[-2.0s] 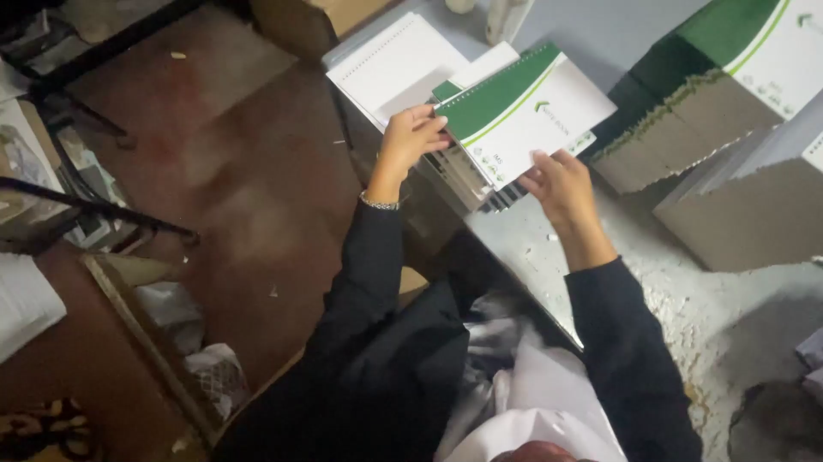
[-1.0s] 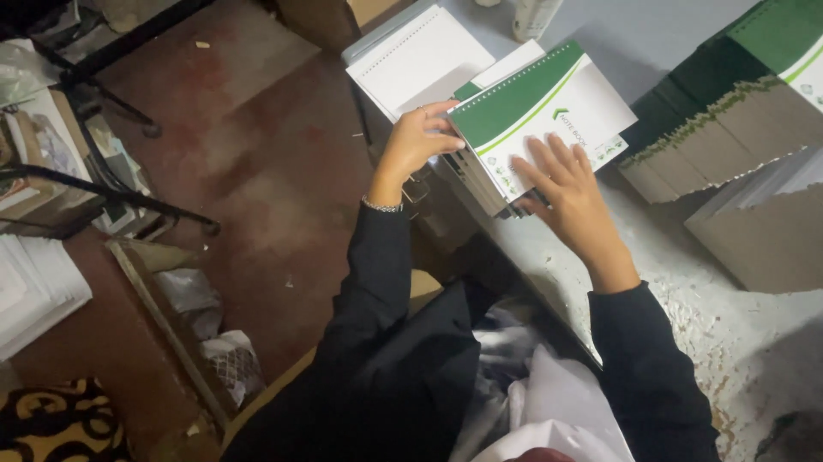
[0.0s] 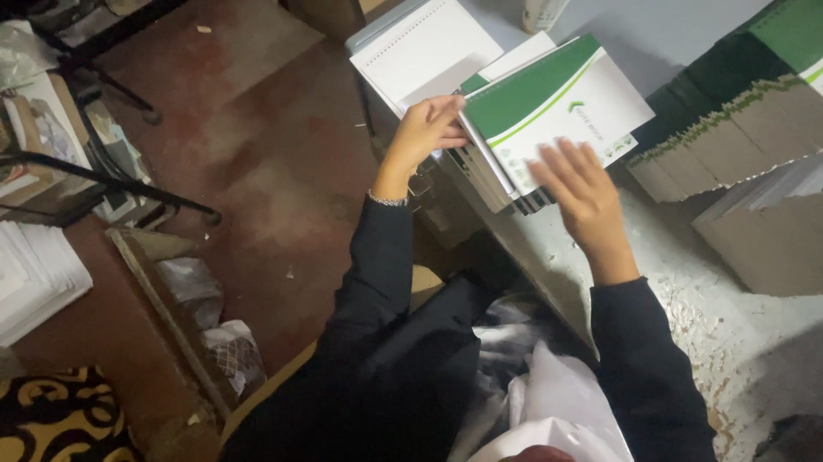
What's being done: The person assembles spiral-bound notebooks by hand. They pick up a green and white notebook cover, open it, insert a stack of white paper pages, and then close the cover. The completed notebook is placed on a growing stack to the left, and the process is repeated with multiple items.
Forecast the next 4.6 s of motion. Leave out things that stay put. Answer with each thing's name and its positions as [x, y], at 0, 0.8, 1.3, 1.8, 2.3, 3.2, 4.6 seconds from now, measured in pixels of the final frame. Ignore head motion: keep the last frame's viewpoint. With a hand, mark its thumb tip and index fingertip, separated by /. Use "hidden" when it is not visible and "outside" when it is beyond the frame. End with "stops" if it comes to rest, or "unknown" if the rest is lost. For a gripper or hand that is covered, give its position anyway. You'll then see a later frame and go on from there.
green and white notebook front cover: [558, 113] [627, 188] [650, 345] [759, 376] [798, 444] [801, 455] [801, 455]
stack of white punched pages: [478, 151] [662, 93] [617, 301] [680, 375] [688, 379] [668, 361] [701, 372]
left hand: [464, 99]/[460, 98] [549, 245]/[567, 183] [603, 346]/[605, 335] [641, 395]/[616, 401] [642, 345]/[667, 309] [635, 334]/[614, 285] [664, 324]/[678, 311]
right hand: [542, 176]/[527, 163] [611, 265]/[608, 247] [685, 407]/[704, 404] [819, 445]/outside outside [673, 414]/[658, 421] [720, 404]/[725, 392]

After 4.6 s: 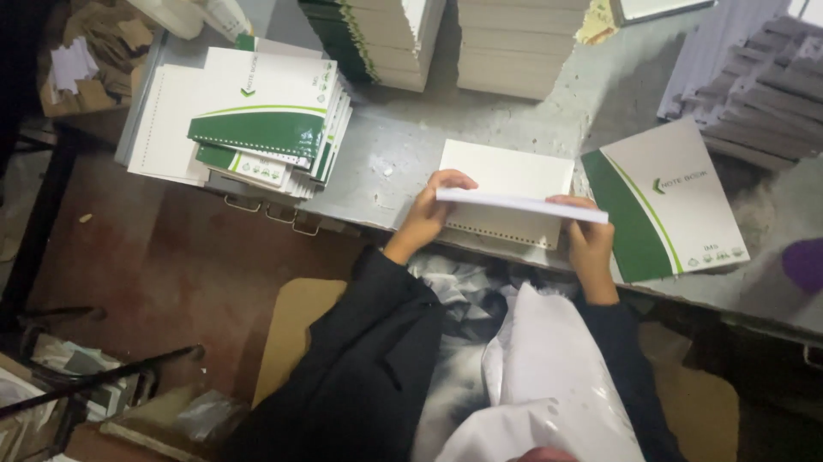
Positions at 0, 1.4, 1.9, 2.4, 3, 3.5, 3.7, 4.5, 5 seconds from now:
stack of white punched pages: [522, 205] [514, 198] [515, 198] [515, 195] [514, 196] [515, 193] [516, 189] [505, 188] [504, 192]
left hand: [460, 193]/[464, 174] [444, 189]/[453, 176] [443, 190]/[453, 179] [443, 188]/[454, 177] [444, 191]/[450, 173] [439, 191]/[445, 176] [437, 187]/[440, 175] [441, 188]/[438, 171] [441, 194]/[439, 180]

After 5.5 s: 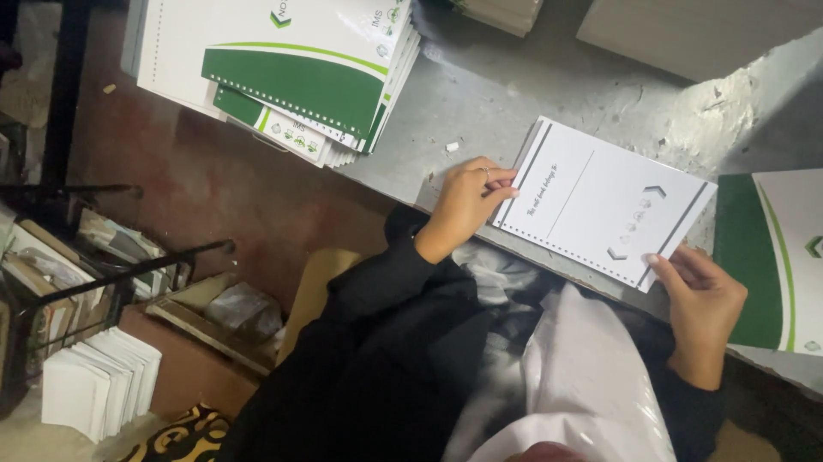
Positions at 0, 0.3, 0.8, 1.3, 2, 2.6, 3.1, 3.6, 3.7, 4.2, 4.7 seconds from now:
left hand: [516, 194]/[517, 172] [517, 195]/[517, 174] [516, 194]/[515, 174] [515, 194]/[516, 173] [515, 196]/[517, 176] [515, 196]/[518, 172] [513, 219]/[517, 175] [509, 230]/[507, 202] [508, 230]/[507, 203] [505, 230]/[500, 204] [501, 231]/[499, 209]
right hand: [652, 257]/[674, 245] [650, 259]/[671, 249] [648, 259]/[662, 259] [648, 259]/[666, 250] [648, 260]/[667, 251] [654, 260]/[664, 253] [638, 286]/[692, 251] [628, 284]/[667, 273] [630, 284]/[665, 273] [627, 285]/[668, 272] [627, 283]/[655, 272]

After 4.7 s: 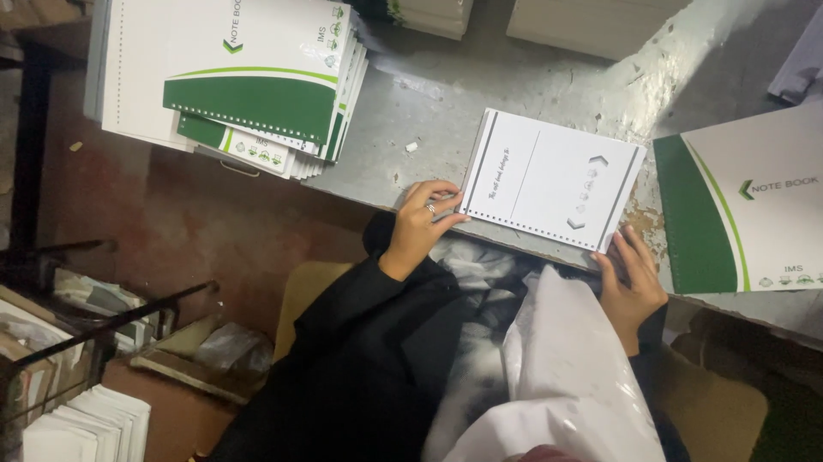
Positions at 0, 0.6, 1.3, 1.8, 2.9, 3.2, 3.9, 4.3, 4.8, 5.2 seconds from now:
green and white notebook front cover: [748, 205] [748, 205] [748, 205] [748, 205] [748, 205] [747, 199] [579, 187] [576, 179] [564, 180] [559, 181]
stack of white punched pages: [552, 181] [555, 178] [558, 176] [559, 175] [549, 178] [549, 179] [480, 145] [480, 145] [480, 145] hidden
left hand: [469, 217]/[464, 196] [467, 215]/[463, 201] [465, 212]/[460, 195] [466, 212]/[458, 197] [468, 218]/[462, 193] [468, 219]/[463, 195] [460, 190]/[456, 173] [470, 206]/[469, 177] [470, 198]/[467, 179] [470, 197]/[467, 181]
right hand: [593, 249]/[615, 234] [594, 243]/[614, 233] [604, 246]/[615, 235] [600, 250]/[613, 236] [764, 272]/outside [764, 282]/[814, 281] [664, 217]/[687, 193] [668, 205]/[689, 182] [622, 223]/[649, 208] [622, 214]/[645, 198]

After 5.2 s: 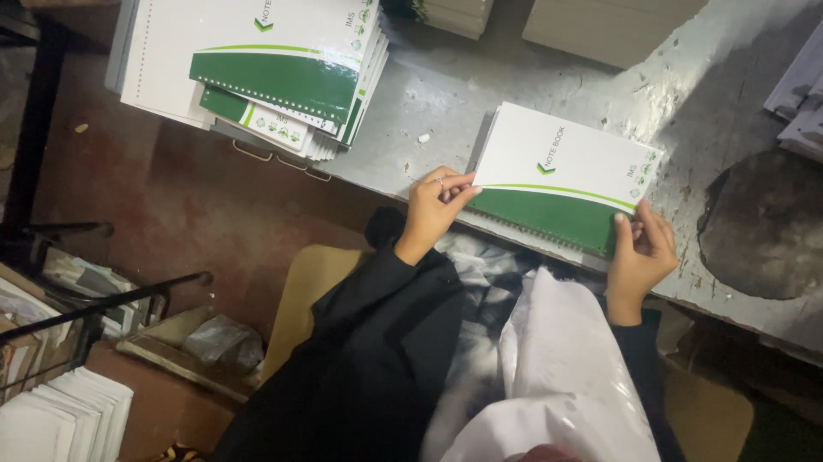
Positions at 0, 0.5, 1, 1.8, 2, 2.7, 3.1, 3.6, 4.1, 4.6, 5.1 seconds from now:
green and white notebook front cover: [563, 180] [560, 177] [559, 175] [559, 177] [560, 177] [561, 180] [554, 178] [553, 185] [540, 237] [530, 241] [488, 249]
left hand: [478, 190]/[476, 174] [477, 189]/[475, 174] [476, 188]/[474, 172] [477, 185]/[475, 171] [480, 188]/[476, 173] [455, 190]/[457, 189] [514, 243]/[530, 256] [517, 224]/[527, 255] [467, 228]/[474, 236] [478, 232]/[475, 224] [430, 237]/[437, 211]
right hand: [622, 216]/[645, 201] [616, 212]/[636, 196] [615, 210]/[634, 195] [610, 212]/[636, 196] [611, 212]/[637, 197] [648, 211]/[655, 196] [576, 160]/[586, 127] [575, 169]/[587, 137] [554, 220]/[562, 191] [551, 225]/[558, 197] [524, 218]/[504, 192]

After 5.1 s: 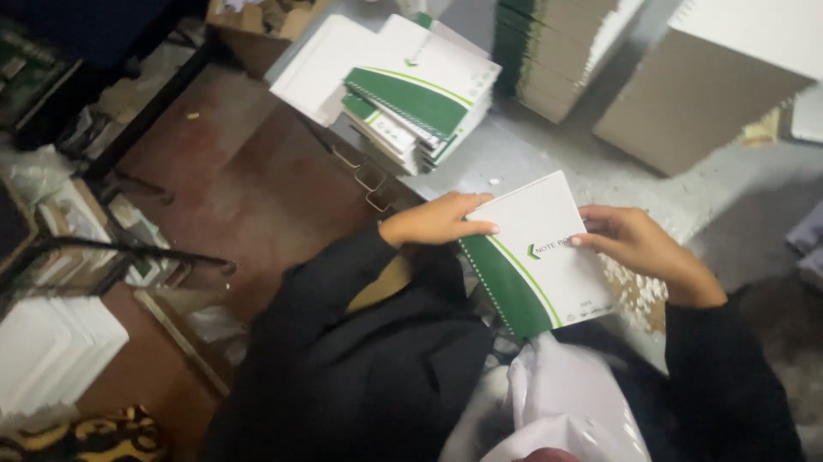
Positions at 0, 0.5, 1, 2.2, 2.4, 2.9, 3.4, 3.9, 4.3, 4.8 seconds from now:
green and white notebook front cover: [538, 257] [593, 234] [585, 255] [584, 257] [585, 258] [580, 255] [585, 258] [586, 258] [584, 248] [494, 154]
left hand: [496, 230]/[503, 218] [466, 147]/[427, 101] [453, 138]/[447, 125] [443, 148]/[438, 132] [444, 147]/[439, 134] [442, 143]/[437, 136] [443, 142]/[438, 135] [445, 144]/[439, 135] [462, 169]/[466, 160] [415, 197]/[429, 197]
right hand: [573, 243]/[560, 222] [631, 242]/[631, 231] [622, 260]/[625, 248] [622, 261]/[634, 249] [624, 263]/[627, 250] [618, 260]/[619, 248] [624, 263]/[639, 250] [624, 262]/[630, 250] [624, 253]/[631, 241] [544, 155]/[545, 145]

